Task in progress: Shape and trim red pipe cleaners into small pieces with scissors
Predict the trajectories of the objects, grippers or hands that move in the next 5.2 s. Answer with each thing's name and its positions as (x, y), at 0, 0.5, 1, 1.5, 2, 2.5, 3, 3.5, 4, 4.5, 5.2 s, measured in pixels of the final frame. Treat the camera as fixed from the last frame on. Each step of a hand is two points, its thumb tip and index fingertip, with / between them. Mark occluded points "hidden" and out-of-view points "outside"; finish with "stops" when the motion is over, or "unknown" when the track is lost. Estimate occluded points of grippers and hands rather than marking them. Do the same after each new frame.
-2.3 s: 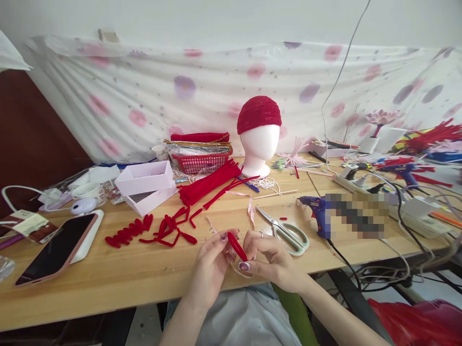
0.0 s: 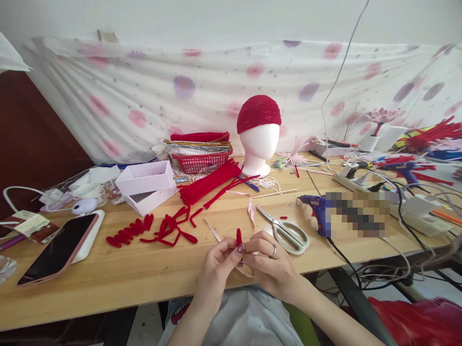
folded red pipe cleaner piece: (239, 239) (228, 241) (230, 254) (187, 228) (191, 222) hidden hidden hidden hidden hidden hidden
pale pink measuring ribbon: (214, 233) (214, 233) (214, 233) (225, 248) (231, 234) (240, 238) (240, 238) (238, 236) (220, 240) (223, 236) (233, 236)
long red pipe cleaner: hidden hidden hidden hidden hidden hidden (222, 191) (232, 186) (213, 230) (247, 225) (311, 216)
cluster of short bent red pipe cleaners: (171, 228) (171, 228) (171, 228) (171, 228) (171, 228) (171, 228) (161, 223) stops
left hand: (243, 247)/(246, 249) (237, 244)/(239, 250) (224, 238)/(223, 245) (184, 221)/(176, 222) (185, 225)/(182, 224) (203, 238)/(214, 235) (193, 238)/(209, 223) (202, 234)/(206, 240) (208, 233)/(207, 235) (189, 227)/(183, 228) (198, 230)/(196, 229)
right hand: (248, 258)/(240, 270) (244, 254)/(239, 256) (240, 263)/(237, 268) (238, 268)/(238, 265) (253, 238)/(254, 242) (231, 187)/(231, 180) (229, 183)/(229, 176) (239, 179)/(237, 177) (226, 246)/(231, 251) (263, 235)/(265, 246) (287, 216)/(274, 223)

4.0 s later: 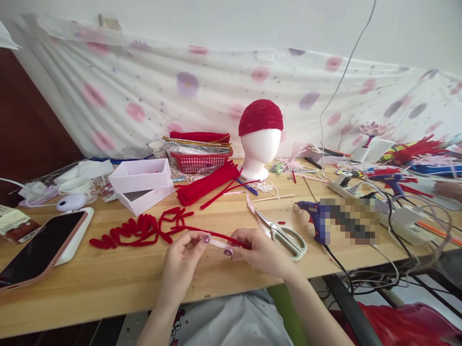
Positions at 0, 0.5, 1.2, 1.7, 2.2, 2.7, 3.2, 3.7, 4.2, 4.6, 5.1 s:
pale pink measuring ribbon: (219, 244) (223, 240) (234, 241) (221, 245) (236, 250) (235, 245) (236, 245) (235, 246) (251, 228) (250, 227) (246, 228)
long red pipe cleaner: (213, 234) (247, 229) (315, 224) (224, 240) (231, 236) (232, 225) (232, 227) (232, 226) (257, 204) (251, 206) (250, 207)
cluster of short bent red pipe cleaners: (160, 227) (160, 227) (160, 227) (160, 227) (160, 227) (161, 230) (166, 229) (166, 231) (166, 231) (171, 226) (171, 224)
left hand: (209, 236)/(206, 238) (189, 230)/(182, 230) (198, 233)/(195, 231) (204, 239)/(211, 236) (157, 232)/(161, 226) (130, 238)/(135, 221) (149, 238)/(152, 240) (117, 234)/(121, 236) (211, 249)/(217, 244) (155, 244)/(155, 247) (137, 244)/(138, 246)
right hand: (226, 251)/(231, 256) (264, 240)/(265, 251) (291, 222)/(277, 229) (243, 246)/(242, 263) (238, 245)/(246, 262) (237, 239)/(241, 255) (237, 241)/(239, 255) (238, 241)/(244, 256) (255, 226)/(256, 233) (251, 227)/(253, 234) (250, 229)/(254, 237)

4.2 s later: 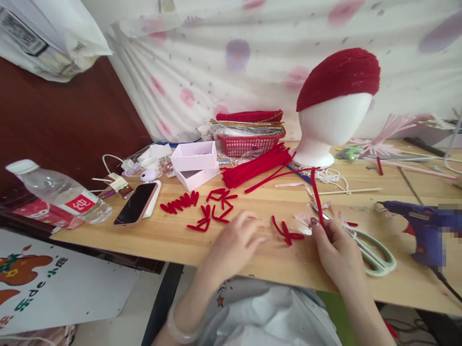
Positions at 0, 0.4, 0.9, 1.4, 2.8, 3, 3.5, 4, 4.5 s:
pale pink measuring ribbon: (305, 223) (303, 223) (296, 222) (296, 223) (312, 210) stops
long red pipe cleaner: (317, 197) (308, 197) (307, 199) (305, 200) (300, 204) (301, 203) (298, 204) (297, 203) (273, 199)
cluster of short bent red pipe cleaners: (215, 210) (218, 205) (218, 204) (218, 211) (279, 235) (279, 235) (279, 235) (279, 235) (266, 225)
left hand: (257, 235)/(264, 231) (205, 218)/(205, 221) (191, 215)/(192, 217) (208, 218)/(209, 219) (216, 232)/(217, 237) (228, 226)/(228, 228) (241, 219)/(242, 213) (219, 205)/(223, 206) (258, 268)/(262, 232)
right hand: (312, 221)/(311, 230) (306, 222)/(307, 230) (304, 224)/(308, 233) (303, 224)/(307, 234) (304, 226)/(304, 235) (303, 226)/(305, 235) (303, 226)/(305, 235) (302, 225)/(304, 235) (280, 221)/(280, 230)

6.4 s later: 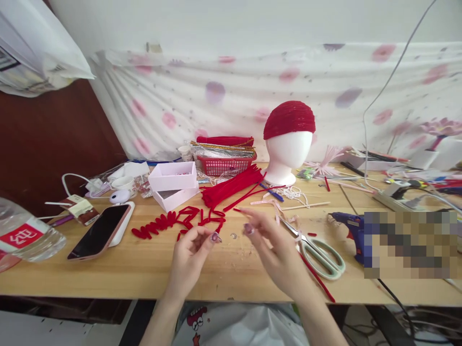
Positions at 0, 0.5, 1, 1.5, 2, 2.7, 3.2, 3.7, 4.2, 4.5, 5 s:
folded red pipe cleaner piece: hidden (233, 245) (240, 255) (243, 242) (244, 246) (234, 245) (225, 242) (229, 249) (229, 258) (232, 262) (232, 262)
blue hot glue gun: (355, 229) (355, 229) (355, 229) (355, 229) (355, 229) (355, 229) (355, 229) (372, 226) (292, 275) (284, 276) (282, 277)
left hand: (214, 233)/(213, 237) (235, 243)/(233, 247) (211, 217)/(208, 238) (244, 249)/(242, 259) (206, 236)/(209, 256) (238, 247)/(237, 256) (229, 243)/(223, 235) (227, 238)/(221, 235) (222, 242)/(219, 238) (225, 244)/(223, 240) (226, 244)/(225, 241)
right hand: (248, 229)/(238, 217) (237, 259)/(236, 268) (243, 275)/(246, 285) (245, 260)/(247, 273) (246, 259)/(250, 271) (238, 257)/(235, 265) (352, 247)/(360, 263) (355, 228)/(358, 236) (304, 285)/(284, 296) (296, 287)/(287, 304) (292, 290)/(280, 301)

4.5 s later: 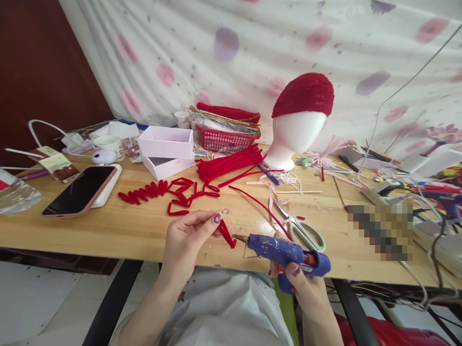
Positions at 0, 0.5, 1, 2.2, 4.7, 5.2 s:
folded red pipe cleaner piece: (227, 235) (227, 234) (227, 235) (223, 231) hidden (228, 210)
blue hot glue gun: (284, 253) (281, 253) (282, 253) (281, 256) (336, 230) (336, 230)
right hand: (288, 262)/(273, 275) (284, 265)/(267, 272) (284, 264)/(272, 263) (284, 268)/(267, 257) (306, 163)/(306, 157) outside

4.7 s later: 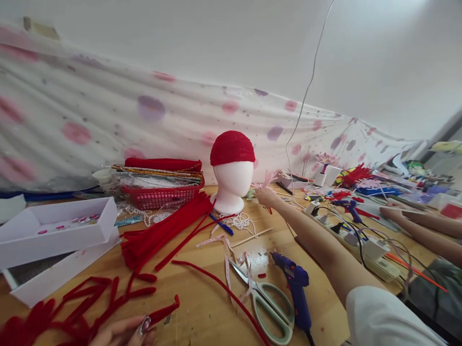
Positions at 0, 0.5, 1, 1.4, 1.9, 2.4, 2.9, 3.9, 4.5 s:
folded red pipe cleaner piece: hidden (165, 317) (165, 317) (165, 317) (165, 317) (165, 317) (165, 317) (157, 306) outside
blue hot glue gun: (295, 281) (295, 281) (295, 281) (288, 277) (289, 278) (290, 278) (304, 268) (249, 274) (243, 328)
long translucent glue stick: hidden hidden outside outside outside outside outside (294, 275) (309, 327)
right hand: (252, 200)/(250, 194) (324, 123)/(318, 124) (371, 194)/(329, 211) (458, 344)/outside outside (357, 291)/(336, 316) (298, 282)/(290, 273) (248, 276)/(240, 300) (238, 342)/outside

